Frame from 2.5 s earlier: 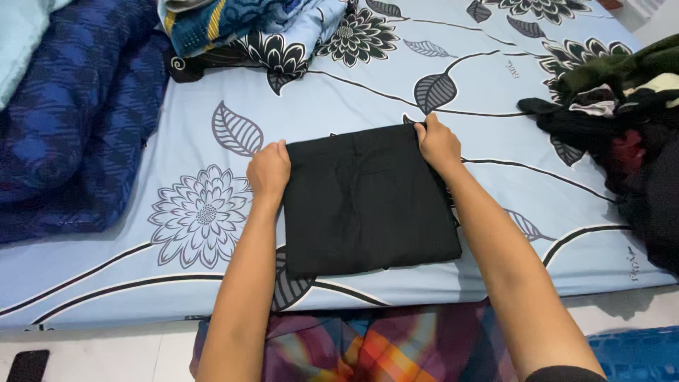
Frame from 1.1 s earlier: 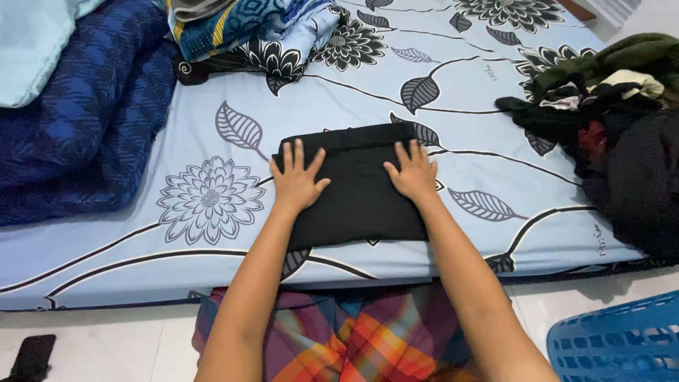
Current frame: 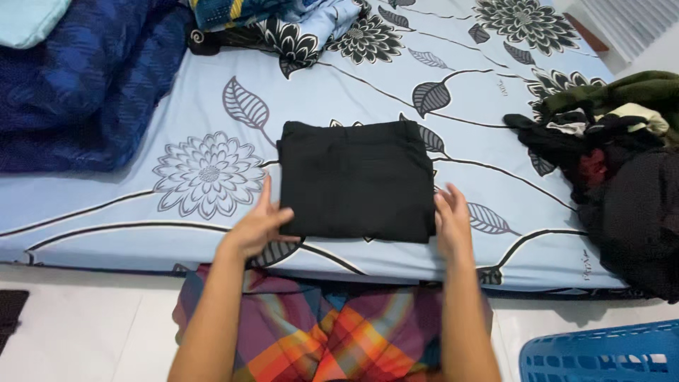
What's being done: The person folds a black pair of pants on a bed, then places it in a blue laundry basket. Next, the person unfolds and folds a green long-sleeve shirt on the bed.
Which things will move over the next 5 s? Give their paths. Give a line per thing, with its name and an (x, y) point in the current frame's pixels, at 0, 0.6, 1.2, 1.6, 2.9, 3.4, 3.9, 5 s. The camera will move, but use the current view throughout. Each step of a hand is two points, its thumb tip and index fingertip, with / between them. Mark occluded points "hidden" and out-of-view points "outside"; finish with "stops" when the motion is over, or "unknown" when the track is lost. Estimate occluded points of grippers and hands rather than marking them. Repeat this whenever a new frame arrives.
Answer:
black folded pants: (356, 181) (369, 185) (378, 235) (387, 257) outside outside outside outside
left hand: (286, 214)/(264, 181) (324, 250)/(296, 213) (384, 246)/(406, 240) (396, 237)/(423, 231) outside outside outside outside
right hand: (440, 195)/(447, 182) (365, 228)/(361, 219) (420, 285)/(409, 262) (443, 325)/(439, 291) outside outside outside outside

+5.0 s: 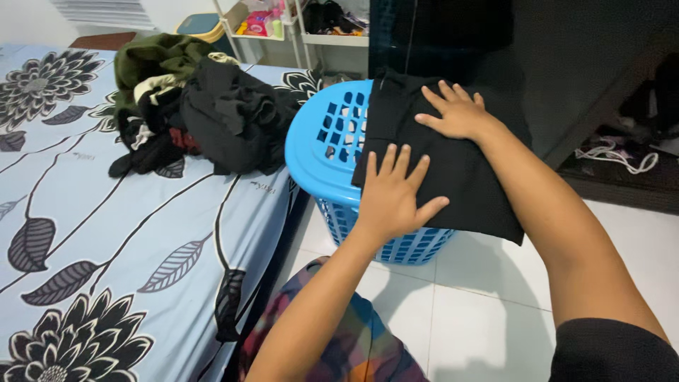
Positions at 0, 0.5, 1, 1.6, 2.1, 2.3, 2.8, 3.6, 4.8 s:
black folded pants: (446, 157) (464, 165) (442, 150) (442, 150) (442, 150) hidden hidden hidden hidden
green long-sleeve shirt: (159, 57) (159, 57) (159, 57) (159, 57) (159, 57) (159, 57) (163, 59) (57, 98) (74, 259)
left hand: (444, 202)/(424, 159) (354, 258)/(338, 215) (230, 316)/(188, 295) (236, 328)/(200, 299) (216, 292)/(191, 254) (206, 268)/(181, 237) (207, 260)/(177, 231) (179, 262)/(170, 235) (104, 359)/(53, 342)
right hand: (419, 121)/(425, 90) (437, 169)/(432, 126) (338, 321)/(310, 272) (220, 311)/(211, 284) (184, 242)/(187, 210) (179, 225)/(184, 194) (159, 64)/(159, 57) outside (140, 289)/(137, 279)

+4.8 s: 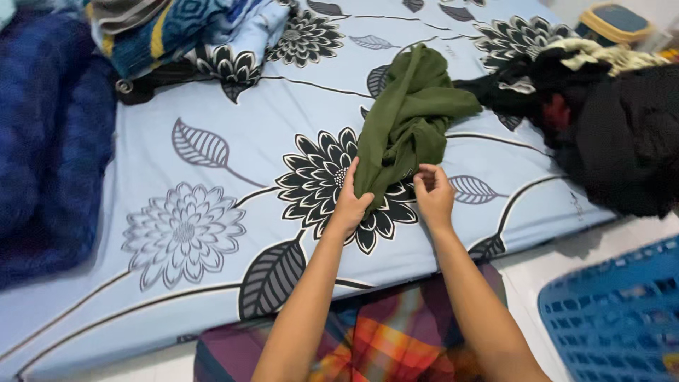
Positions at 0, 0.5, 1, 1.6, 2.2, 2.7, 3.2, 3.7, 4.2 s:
green long-sleeve shirt: (412, 119) (417, 121) (420, 121) (420, 121) (420, 121) (420, 121) (426, 119) stops
left hand: (373, 197)/(359, 156) (373, 201)/(360, 170) (87, 368)/(94, 347) (121, 339)/(134, 326) (144, 332)/(146, 322) (376, 225)/(372, 206) (390, 201)/(391, 181) stops
right hand: (418, 176)/(422, 168) (412, 200)/(413, 188) (568, 231)/(547, 224) (546, 221)/(530, 220) (537, 230)/(523, 227) (447, 197)/(450, 184) (421, 216)/(423, 205) (425, 215)/(425, 204) (423, 215)/(429, 194)

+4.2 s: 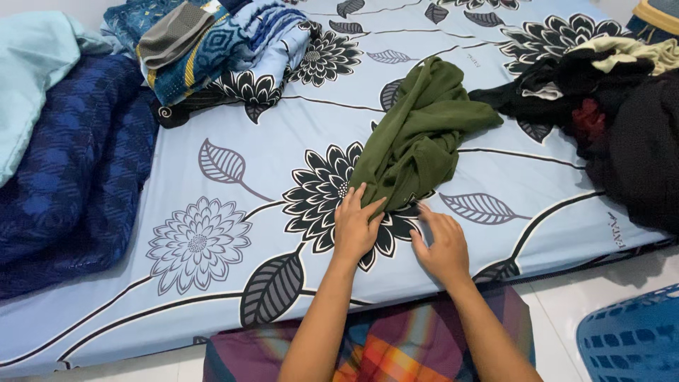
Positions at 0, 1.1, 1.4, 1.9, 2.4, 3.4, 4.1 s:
green long-sleeve shirt: (421, 131) (400, 156) (397, 174) (395, 184) (355, 181) (324, 206) (326, 250)
left hand: (381, 215)/(384, 198) (381, 258)/(385, 247) (373, 285)/(373, 282) (363, 285)/(350, 272) (265, 233)/(257, 216) (335, 267)/(345, 239) outside/(360, 342)
right hand: (413, 234)/(419, 211) (442, 219)/(461, 205) (452, 201)/(457, 191) (432, 227)/(438, 225) (402, 295)/(405, 294) (435, 213)/(441, 192) (471, 197)/(476, 187)

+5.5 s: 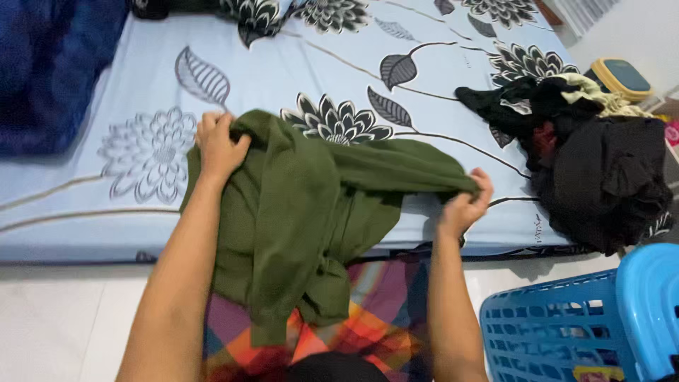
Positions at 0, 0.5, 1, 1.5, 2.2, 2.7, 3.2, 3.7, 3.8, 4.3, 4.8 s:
green long-sleeve shirt: (313, 202) (348, 241) (357, 283) (329, 206) (325, 103) (323, 114) (328, 127) (327, 129) (331, 130) (325, 130) (325, 127)
left hand: (247, 138)/(236, 122) (216, 211)/(212, 203) (112, 274)/(122, 248) (107, 170)/(98, 105) outside (226, 137)/(212, 117) (219, 151)/(219, 143) (184, 149)/(179, 147) (188, 156)/(186, 153) (256, 214)/(231, 179) (229, 170)/(230, 152)
right hand: (470, 185)/(474, 177) (523, 219)/(526, 212) (564, 229)/(561, 220) (554, 198)/(553, 180) (445, 22)/(457, 22) (423, 147)/(431, 142) (453, 162)/(456, 163) (462, 188)/(472, 181) (461, 188)/(471, 180) (396, 200)/(414, 184) (283, 203)/(288, 192)

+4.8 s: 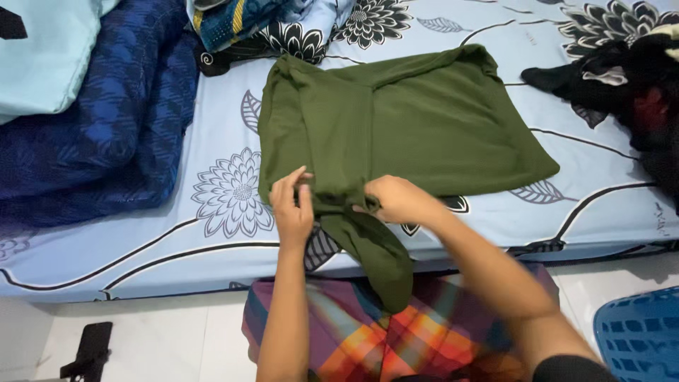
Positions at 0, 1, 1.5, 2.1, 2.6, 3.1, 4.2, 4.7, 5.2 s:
green long-sleeve shirt: (393, 127) (386, 127) (392, 132) (377, 127) (399, 123) (403, 139) (399, 145) stops
left hand: (306, 186)/(304, 169) (293, 203)/(294, 198) (346, 260)/(369, 241) (294, 290)/(292, 284) (278, 172)/(256, 152) (282, 198)/(257, 170) (418, 272)/(402, 271) (426, 254)/(428, 257) (466, 241)/(460, 236)
right hand: (359, 211)/(362, 199) (403, 272)/(413, 256) (379, 318)/(377, 312) (501, 205)/(504, 200) (546, 147)/(561, 136) (572, 171)/(582, 164) (567, 296)/(580, 260) (645, 346)/(656, 296) (556, 211)/(560, 188)

